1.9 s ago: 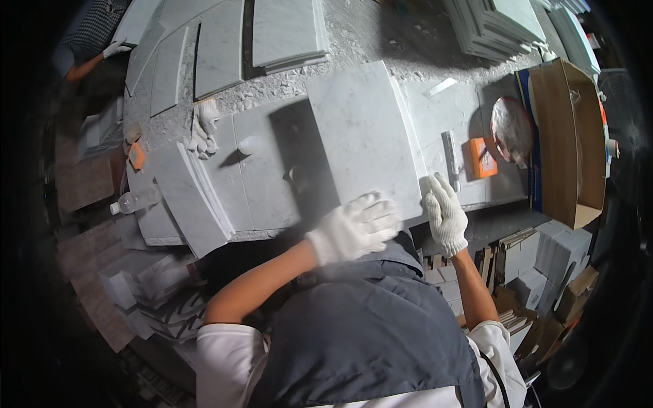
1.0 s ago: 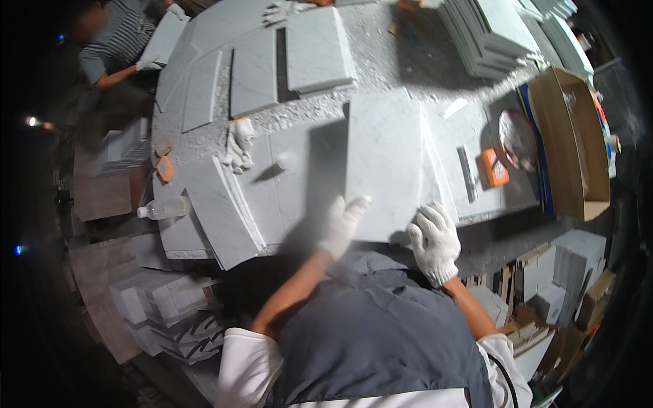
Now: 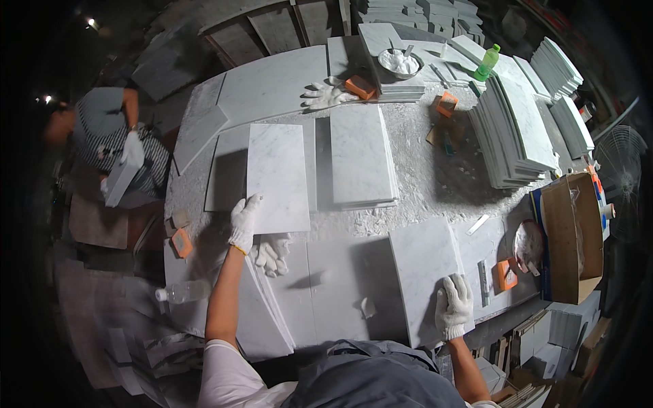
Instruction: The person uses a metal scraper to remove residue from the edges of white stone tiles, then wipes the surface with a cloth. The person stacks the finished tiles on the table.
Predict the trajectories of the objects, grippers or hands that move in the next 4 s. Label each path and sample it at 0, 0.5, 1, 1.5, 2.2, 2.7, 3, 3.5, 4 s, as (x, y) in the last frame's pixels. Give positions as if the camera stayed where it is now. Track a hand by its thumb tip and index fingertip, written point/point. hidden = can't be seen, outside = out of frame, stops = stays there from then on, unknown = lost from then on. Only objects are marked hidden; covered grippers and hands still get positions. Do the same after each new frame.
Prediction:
white marble tile: (278, 176) (291, 166) stops
left hand: (256, 195)/(257, 196) (271, 181)/(274, 182) (246, 163)/(238, 163) (441, 342)/(453, 317) (447, 359)/(469, 334) (430, 289)/(453, 292) (414, 313)/(411, 299) (411, 311)/(385, 304) (414, 311)/(395, 311)
right hand: (444, 291)/(446, 283) (449, 293)/(449, 285) (446, 291)/(447, 282) (452, 312)/(459, 297) (487, 325)/(493, 315) (479, 320)/(484, 310) (470, 321)/(479, 308) (447, 326)/(457, 321) (443, 330)/(451, 317)

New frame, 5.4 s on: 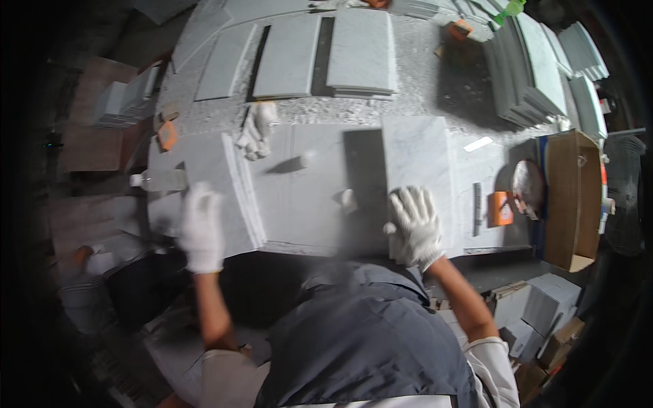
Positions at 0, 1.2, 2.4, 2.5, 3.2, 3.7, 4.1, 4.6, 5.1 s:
white marble tile with diagonal veins: (418, 182) (418, 182) (418, 182) (418, 182) (417, 185) (417, 150) (428, 68) (416, 60) (413, 64)
left hand: (216, 200)/(208, 189) (432, 234)/(441, 203) (377, 225)/(372, 208) (376, 224)/(370, 208) (400, 206)/(391, 213) (386, 174)/(386, 176) (371, 157)/(374, 156) (379, 184)/(379, 172) (379, 186)/(378, 171)
right hand: (395, 221)/(398, 195) (463, 261)/(467, 248) (420, 234)/(436, 215) (412, 246)/(425, 226) (434, 235)/(442, 227) (436, 184)/(430, 179) (453, 83)/(443, 89) (439, 69)/(434, 77) (438, 74)/(433, 80)

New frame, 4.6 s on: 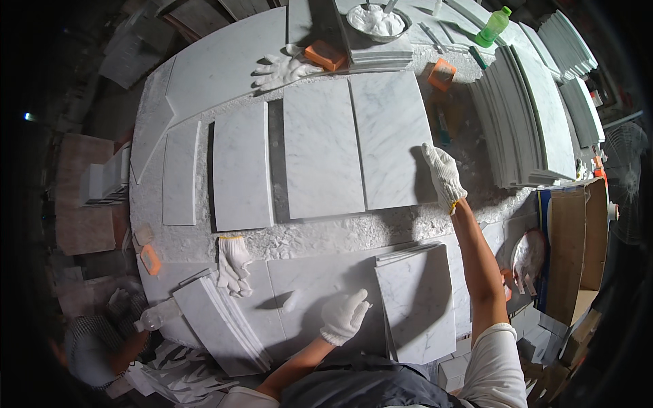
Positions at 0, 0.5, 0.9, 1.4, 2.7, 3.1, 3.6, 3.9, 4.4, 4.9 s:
white marble tile with diagonal veins: (393, 140) (389, 144) (393, 137) (326, 142) (318, 143) stops
white marble tile: (418, 304) (418, 304) (418, 304) (418, 304) (418, 304) (418, 304) (418, 304) (416, 306) (412, 320) (321, 137)
left hand: (367, 303)/(366, 292) (368, 304)/(365, 292) (368, 302)/(366, 293) (372, 303)/(368, 292) (424, 344)/(436, 326) (433, 293)/(440, 259) (414, 360)/(432, 334) (402, 341)/(407, 319) (345, 271)/(344, 266) (294, 193)/(276, 176)
right hand: (422, 146)/(417, 154) (421, 151)/(416, 155) (427, 145)/(417, 151) (363, 141)/(359, 157) (460, 352)/(463, 339) (471, 352)/(474, 340) (472, 339)/(475, 325) (454, 341)/(459, 329) (423, 307)/(430, 291) (345, 211)/(357, 190)

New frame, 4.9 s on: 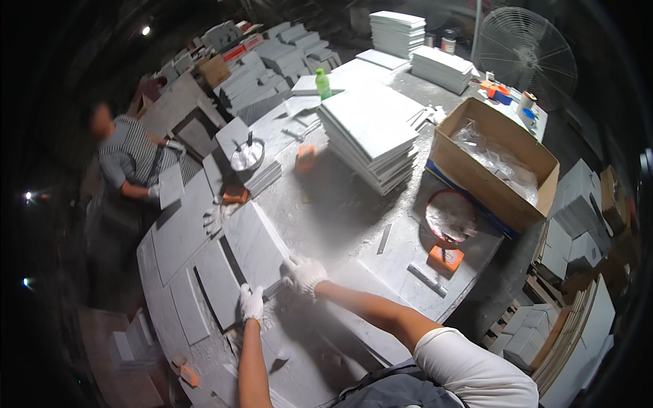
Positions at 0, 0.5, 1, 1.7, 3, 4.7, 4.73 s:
white marble tile: (256, 245) (256, 248) (256, 249) (291, 252) (396, 93) hidden hidden
left hand: (261, 287)/(248, 284) (260, 281)/(250, 284) (259, 277)/(256, 283) (291, 279)/(297, 277) (388, 326)/(378, 309) (400, 317)/(396, 308) (402, 321)/(398, 313)
right hand: (288, 279)/(289, 263) (282, 278)/(285, 272) (280, 275)/(281, 269) (323, 280)/(323, 270) (409, 90)/(406, 94) (380, 246)/(366, 235) (380, 265)/(367, 251)

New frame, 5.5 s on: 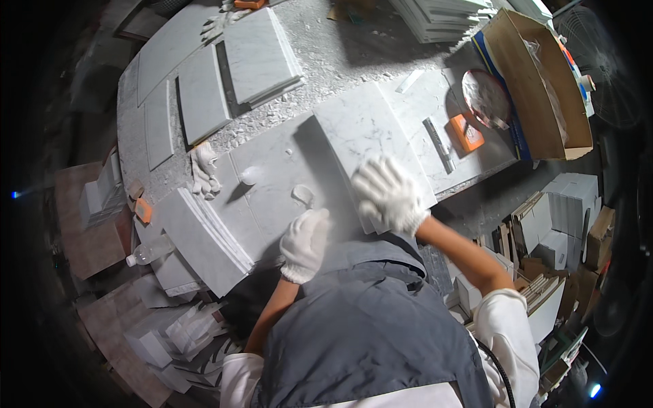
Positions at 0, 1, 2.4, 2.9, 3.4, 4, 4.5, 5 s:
left hand: (327, 225)/(326, 213) (352, 212)/(342, 209) (347, 198)/(344, 193) (337, 169)/(330, 160) (369, 211)/(365, 196) (371, 191)/(365, 162) (367, 231)/(368, 226) (358, 229)/(357, 217)
right hand: (363, 202)/(359, 175) (426, 219)/(429, 210) (410, 217)/(423, 193) (428, 194)/(430, 180) (459, 186)/(463, 173) (423, 192)/(431, 169) (357, 194)/(351, 161) (368, 235)/(361, 220)

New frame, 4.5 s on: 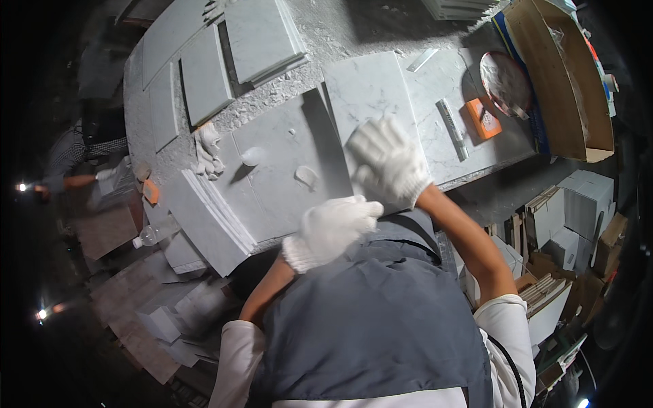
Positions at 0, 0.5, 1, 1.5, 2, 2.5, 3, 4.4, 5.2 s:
metal scraper: (516, 109) (516, 109) (516, 109) (516, 109) (516, 109) (508, 96) (501, 88) (409, 170) (388, 170)
left hand: (367, 221)/(369, 215) (359, 217)/(359, 203) (378, 192)/(381, 169) (363, 221)/(357, 219) (371, 213)/(356, 212) (361, 212)/(358, 212) (363, 212)/(358, 212) (375, 212)/(361, 213) (361, 222)/(354, 222)
right hand: (361, 178)/(357, 143) (371, 222)/(365, 206) (401, 200)/(405, 175) (472, 164)/(489, 143) (495, 103)/(504, 94) (505, 107)/(509, 101) (498, 97)/(503, 92) (425, 177)/(423, 169) (406, 181)/(410, 166)

